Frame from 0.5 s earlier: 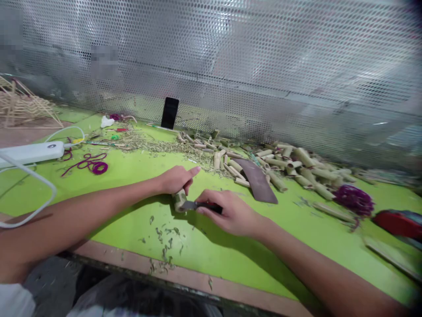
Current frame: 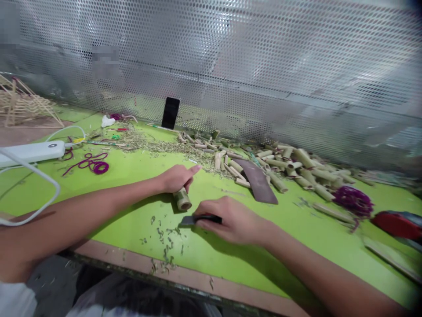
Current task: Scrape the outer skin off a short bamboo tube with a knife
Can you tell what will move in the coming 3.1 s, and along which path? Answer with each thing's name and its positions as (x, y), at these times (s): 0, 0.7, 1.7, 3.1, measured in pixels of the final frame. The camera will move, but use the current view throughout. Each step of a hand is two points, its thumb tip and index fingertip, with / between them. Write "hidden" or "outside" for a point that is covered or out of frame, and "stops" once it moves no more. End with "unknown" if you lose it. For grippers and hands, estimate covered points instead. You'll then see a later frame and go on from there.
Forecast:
short bamboo tube: (183, 199) (175, 200) (174, 181) (205, 179)
black-handled knife: (199, 219) (201, 202) (193, 174) (219, 196)
left hand: (204, 163)/(186, 191) (200, 168)/(184, 194) (215, 279)/(215, 226) (189, 184)/(200, 182)
right hand: (197, 217)/(196, 218) (199, 202)/(199, 201) (180, 183)/(188, 171) (213, 198)/(217, 197)

